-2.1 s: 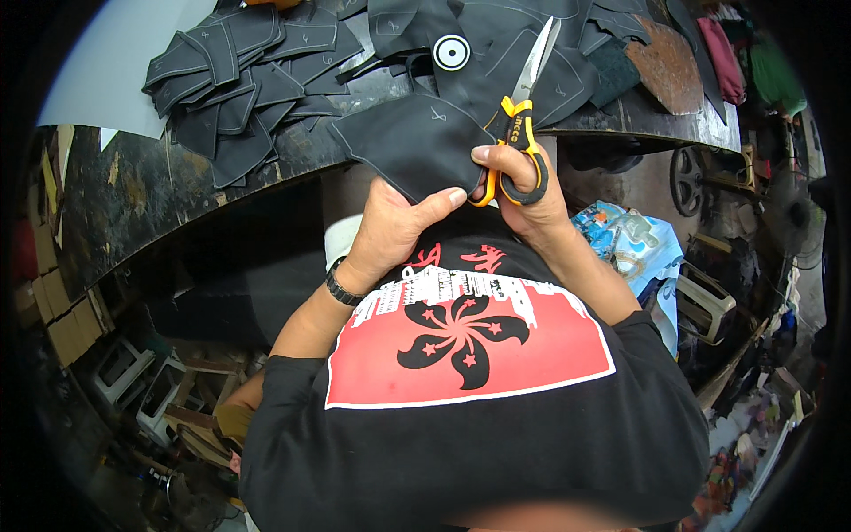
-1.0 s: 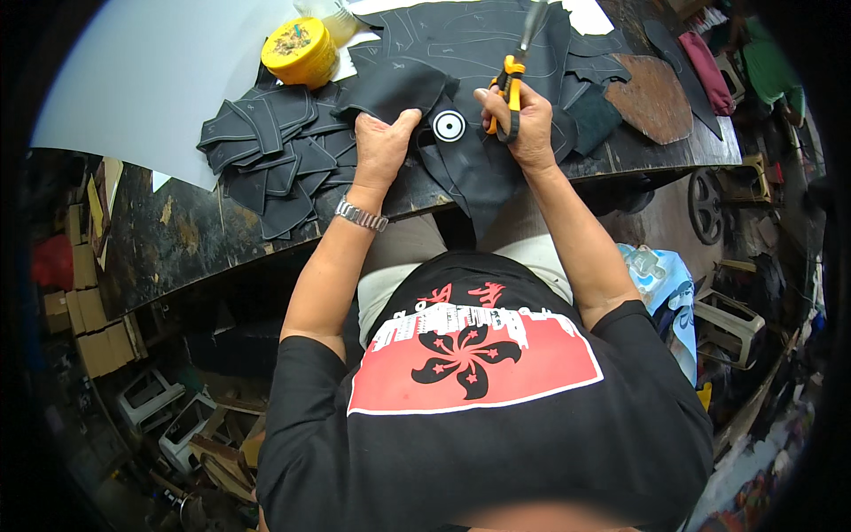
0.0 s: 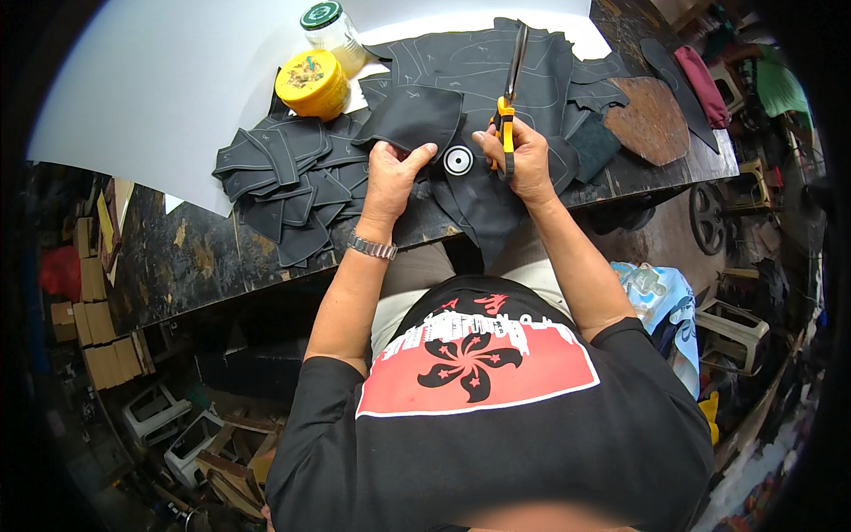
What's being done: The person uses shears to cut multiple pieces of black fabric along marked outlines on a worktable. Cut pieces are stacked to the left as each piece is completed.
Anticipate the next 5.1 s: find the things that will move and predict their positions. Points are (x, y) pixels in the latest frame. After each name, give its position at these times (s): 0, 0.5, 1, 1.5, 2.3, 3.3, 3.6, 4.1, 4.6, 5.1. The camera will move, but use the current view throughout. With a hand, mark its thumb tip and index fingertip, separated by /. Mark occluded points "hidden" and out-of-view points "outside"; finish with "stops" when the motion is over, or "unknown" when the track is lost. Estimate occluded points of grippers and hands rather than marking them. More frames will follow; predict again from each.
black fabric panel with white outline: (415, 116) (416, 118) (419, 119) (421, 123) (434, 128) (433, 129) (434, 129) (431, 131) (271, 129) (270, 147)
left hand: (433, 144)/(434, 131) (424, 140)/(428, 132) (434, 143)/(433, 131) (440, 149)/(434, 129) (454, 162)/(449, 138) (453, 164)/(451, 146) (454, 163)/(452, 145) (453, 162)/(451, 142) (306, 144)/(286, 136) (440, 229)/(430, 186)

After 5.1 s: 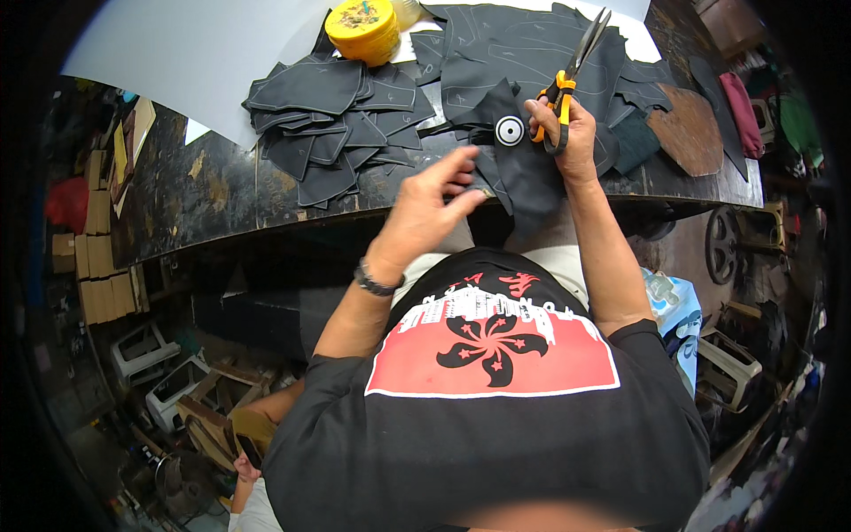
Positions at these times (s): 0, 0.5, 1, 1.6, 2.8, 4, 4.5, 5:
yellow and black shears: (565, 84) (621, 122) (627, 123) (630, 126) (550, 155) (514, 182) stops
black fabric panel with white outline: hidden hidden hidden hidden (426, 56) (464, 101) (461, 101) (456, 99)
large black fabric sheet with traced outlines: (528, 65) (528, 65) (528, 65) (528, 65) (521, 76) (535, 79) stops
left hand: (473, 191)/(469, 146) (497, 192)/(498, 156) (505, 169)/(512, 132) (467, 134)/(464, 106) (442, 76)/(398, 39) (507, 133)/(495, 89) (505, 136)/(492, 87) (492, 128)/(477, 80)
right hand: (531, 103)/(538, 105) (583, 129)/(584, 128) (591, 133)/(589, 134) (596, 135)/(591, 135) (536, 184)/(528, 196) (501, 207)/(499, 221) (501, 208)/(502, 220) (495, 216)/(507, 233)

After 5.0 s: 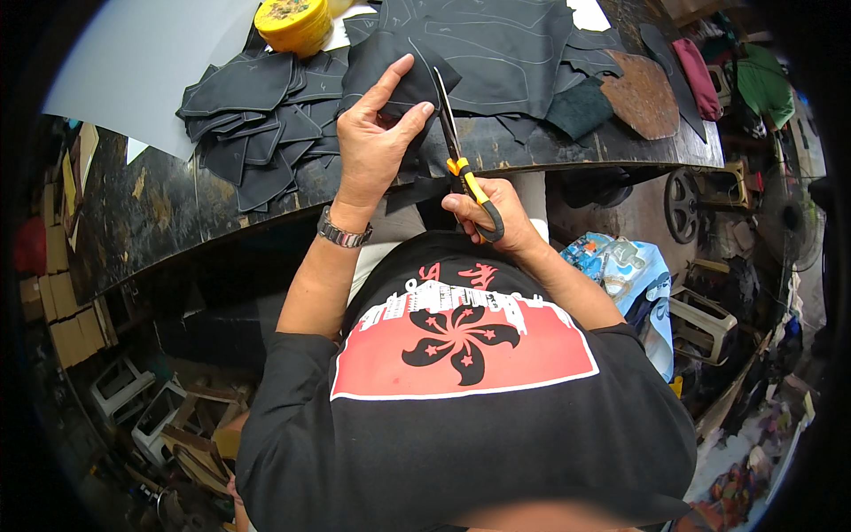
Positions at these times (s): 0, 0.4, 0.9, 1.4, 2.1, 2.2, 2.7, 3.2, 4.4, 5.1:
black fabric panel with white outline: (391, 80) (392, 85) (393, 91) (388, 94) (389, 104) (392, 107) (390, 113) (378, 110) (370, 112) (392, 125)
left hand: (431, 106)/(412, 58) (440, 125)/(415, 65) (437, 137)/(409, 74) (427, 134)/(395, 70) (432, 149)/(405, 82) (434, 152)/(407, 83) (426, 145)/(403, 96) (412, 145)/(380, 88) (406, 143)/(368, 88) (417, 166)/(389, 104)

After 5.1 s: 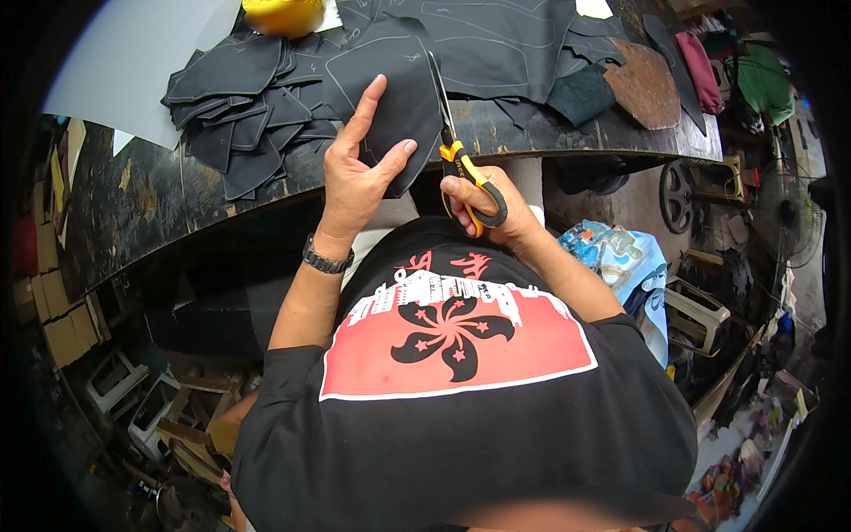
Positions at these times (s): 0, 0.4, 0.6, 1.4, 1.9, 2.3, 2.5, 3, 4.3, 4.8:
yellow and black shears: (452, 149) (457, 133) (458, 133) (470, 158) (479, 169) (484, 167) (486, 173) (483, 178) (487, 182) (493, 137)
black fabric panel with white outline: (386, 102) (395, 105) (398, 104) (375, 131) (379, 151) (379, 150) (373, 147) (379, 163) (396, 187) (427, 205)
left hand: (412, 145)/(383, 81) (421, 152)/(397, 87) (422, 150)/(398, 85) (368, 136)/(372, 86) (363, 170)/(381, 105) (359, 171)/(378, 106) (356, 168)/(374, 100) (359, 181)/(390, 119) (383, 207)/(424, 154) (417, 219)/(465, 163)
right hand: (441, 177)/(458, 201) (447, 156)/(458, 187) (445, 160)/(460, 189) (478, 194)/(484, 212) (490, 206)/(491, 216) (493, 203)/(501, 215) (492, 209)/(511, 225) (492, 215)/(506, 226) (491, 222)/(508, 227) (478, 191)/(486, 188)

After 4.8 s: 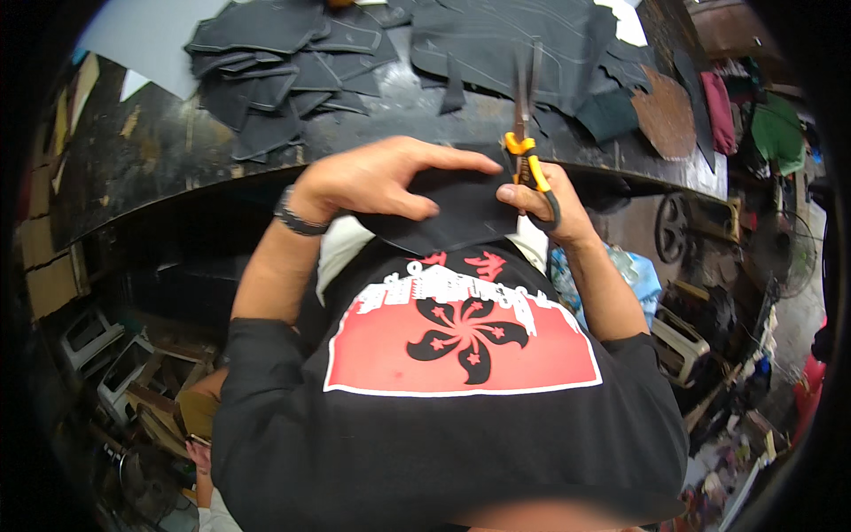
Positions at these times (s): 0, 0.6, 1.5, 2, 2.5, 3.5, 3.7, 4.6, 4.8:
yellow and black shears: (520, 144) (604, 97) (594, 92) (595, 94) (600, 116) (497, 184) (498, 186) (499, 186) (495, 171)
black fabric panel with white outline: (259, 27) outside outside hidden hidden hidden hidden hidden hidden
black fabric panel with white outline: (449, 199) (271, 21) outside outside outside hidden hidden hidden hidden
tapered black fabric panel: hidden hidden hidden hidden (527, 86) (436, 91) (435, 94) (423, 84) (433, 93)
large black fabric sheet with traced outlines: (508, 47) (510, 30) (512, 24) (514, 26) (547, 34) (528, 48) stops
left hand: (435, 212)/(491, 165) (251, 33)/(240, 10) outside outside (524, 166)/(513, 87) (446, 119)/(425, 46) (444, 119)/(425, 49) (438, 107)/(419, 36) (447, 121)/(429, 50)
right hand: (497, 195)/(504, 193) (563, 96)/(569, 106) (557, 97)/(563, 110) (556, 98)/(562, 109) (547, 115)/(549, 110) (489, 224)/(489, 223) (490, 224)/(492, 227) (488, 223)/(499, 231) (487, 206)/(497, 218)

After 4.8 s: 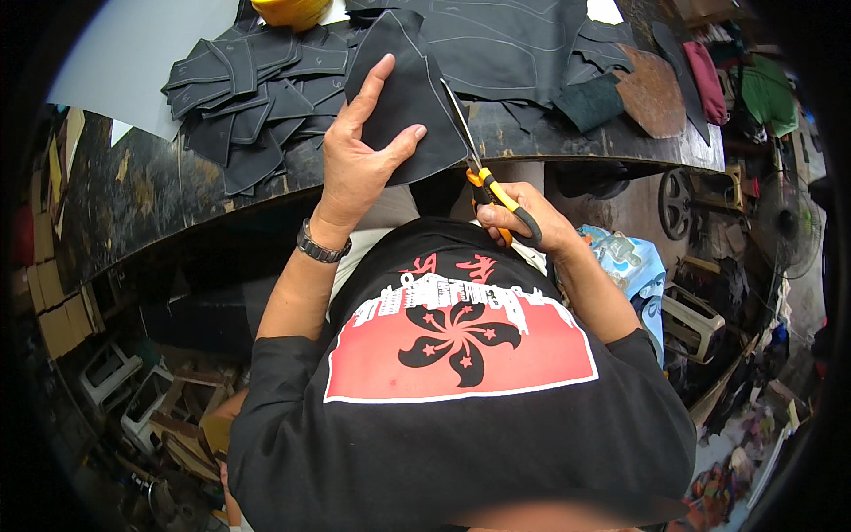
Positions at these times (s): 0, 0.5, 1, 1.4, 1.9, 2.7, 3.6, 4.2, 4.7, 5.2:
yellow and black shears: (479, 174) (479, 184) (475, 170) (468, 181) (485, 189) (483, 187) (467, 173) (463, 163) (455, 160) (498, 157)
tapered black fabric panel: (404, 106) (403, 106) (412, 122) (402, 121) (424, 144) (428, 140) (408, 158) (412, 162) (410, 166) outside
left hand: (422, 133)/(394, 64) (419, 134)/(391, 65) (428, 146)/(399, 73) (410, 119)/(399, 67) (426, 132)/(410, 71) (417, 115)/(407, 73) (417, 140)/(412, 85) (424, 152)/(424, 97) (419, 158)/(420, 105) (311, 12)/outside
right hand: (474, 211)/(488, 222) (469, 224)/(487, 231) (460, 204)/(478, 221) (456, 220)/(475, 229) (460, 208)/(469, 224) (462, 212)/(471, 227) (456, 211)/(479, 226) (452, 197)/(471, 217) (440, 196)/(465, 217) (487, 185)/(493, 208)

